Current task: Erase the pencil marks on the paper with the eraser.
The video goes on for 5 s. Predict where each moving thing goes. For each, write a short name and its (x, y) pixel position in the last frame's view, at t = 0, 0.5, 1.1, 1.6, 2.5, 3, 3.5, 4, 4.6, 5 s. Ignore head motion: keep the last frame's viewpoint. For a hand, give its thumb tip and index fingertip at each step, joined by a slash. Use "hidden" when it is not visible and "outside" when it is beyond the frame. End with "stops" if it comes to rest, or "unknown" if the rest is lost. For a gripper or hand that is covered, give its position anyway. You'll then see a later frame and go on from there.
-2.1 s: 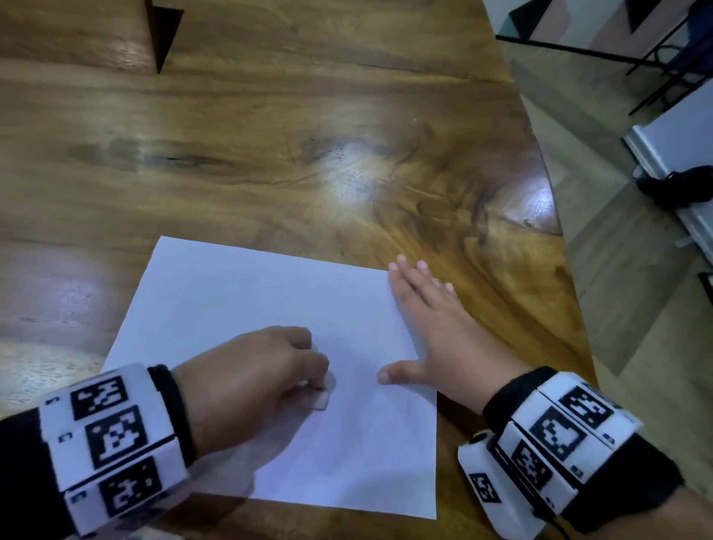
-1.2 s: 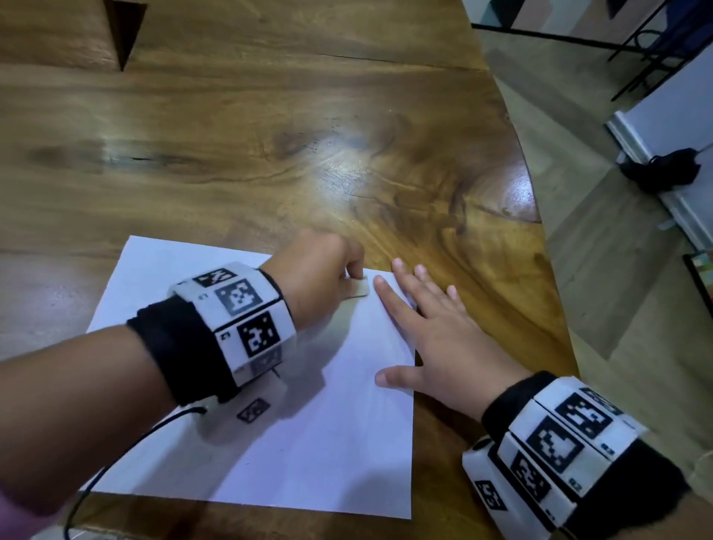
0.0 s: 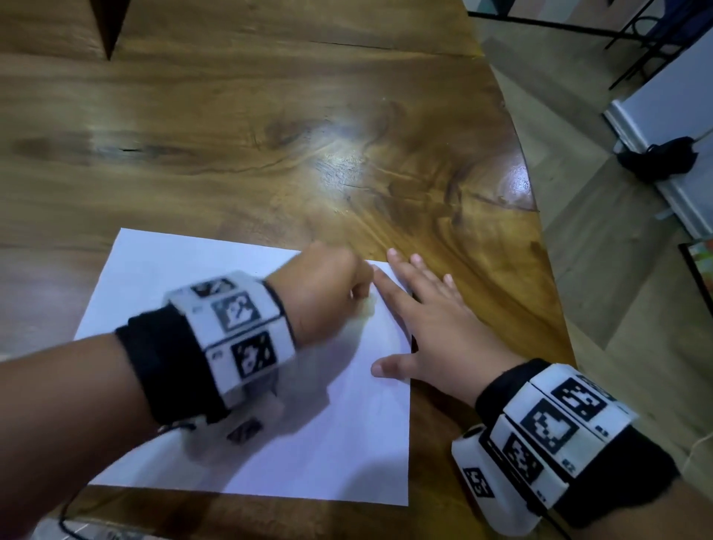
small white eraser: (363, 306) (340, 357) (340, 310) (336, 373) (382, 346) (378, 322) (381, 312) (394, 337) (358, 432) (376, 360)
left hand: (369, 286)/(365, 297) (348, 348)/(332, 356) (343, 298)/(346, 302) (325, 366)/(330, 374) (381, 327)/(389, 331) (379, 303)/(385, 305) (388, 294)/(389, 294) (402, 315)/(398, 312) (369, 424)/(351, 420) (380, 335)/(377, 331)
right hand: (363, 364)/(365, 257) (362, 365)/(364, 258) (362, 364)/(366, 258) (369, 368)/(385, 252) (371, 376)/(389, 259) (370, 400)/(390, 261) (378, 421)/(392, 263) (381, 436)/(392, 267) stops

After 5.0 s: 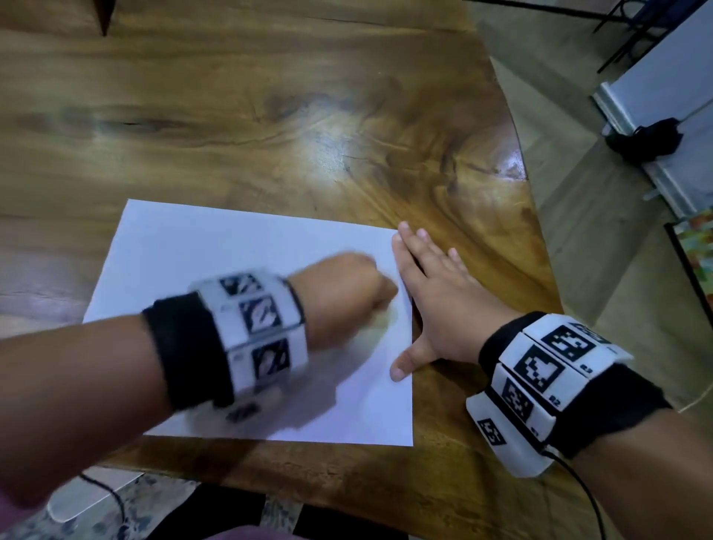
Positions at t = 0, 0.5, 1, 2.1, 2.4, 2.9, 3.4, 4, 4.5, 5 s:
small white eraser: (379, 318) (347, 346) (334, 377) (386, 323) (370, 395) (365, 339) (370, 303) (358, 306) (387, 293) (364, 365)
left hand: (382, 294)/(379, 292) (359, 340)/(344, 344) (348, 358)/(345, 365) (395, 306)/(397, 308) (386, 376)/(382, 379) (374, 331)/(375, 334) (376, 291)/(380, 287) (362, 294)/(364, 292) (393, 277)/(396, 272) (372, 363)/(368, 361)

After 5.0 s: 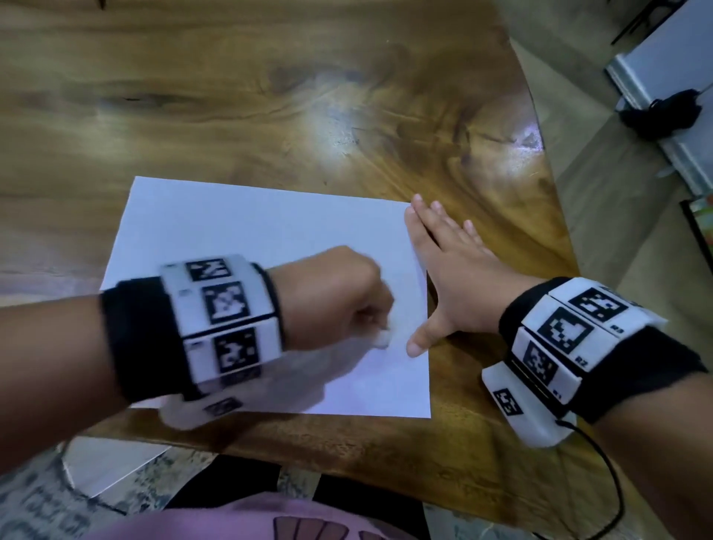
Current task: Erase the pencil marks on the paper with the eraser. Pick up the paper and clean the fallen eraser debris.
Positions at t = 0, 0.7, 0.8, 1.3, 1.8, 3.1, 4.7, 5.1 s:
small white eraser: (380, 337) (353, 388) (392, 340) (376, 365) (383, 341) (275, 124) (275, 124) hidden
white sheet of paper: (260, 296) (260, 296) (260, 296) (260, 296) (260, 296) (260, 296) outside outside
left hand: (387, 335)/(383, 334) (357, 360)/(351, 358) (401, 337)/(395, 334) (386, 353)/(370, 355) (375, 330)/(367, 335) (223, 110)/(237, 93) outside unknown
right hand: (401, 364)/(406, 206) (402, 363)/(407, 207) (402, 364)/(407, 207) (400, 363)/(406, 207) (401, 362)/(407, 206) (378, 281)/(405, 199) (146, 253)/(138, 206) outside

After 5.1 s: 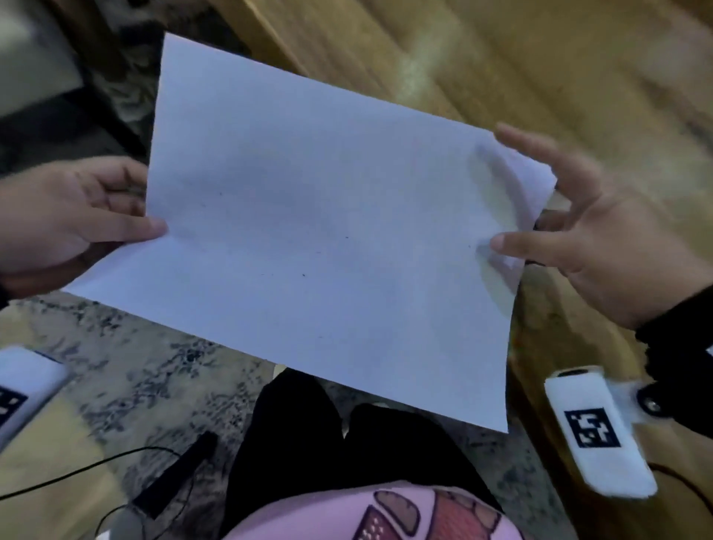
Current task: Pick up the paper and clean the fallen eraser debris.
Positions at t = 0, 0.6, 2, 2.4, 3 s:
white sheet of paper: (325, 234) (207, 300) (273, 311) (271, 319) (264, 310)
right hand: (486, 247)/(494, 137) (317, 274)/(296, 267) (280, 304)/(289, 295) (292, 308)/(306, 303) (298, 307)/(305, 304)

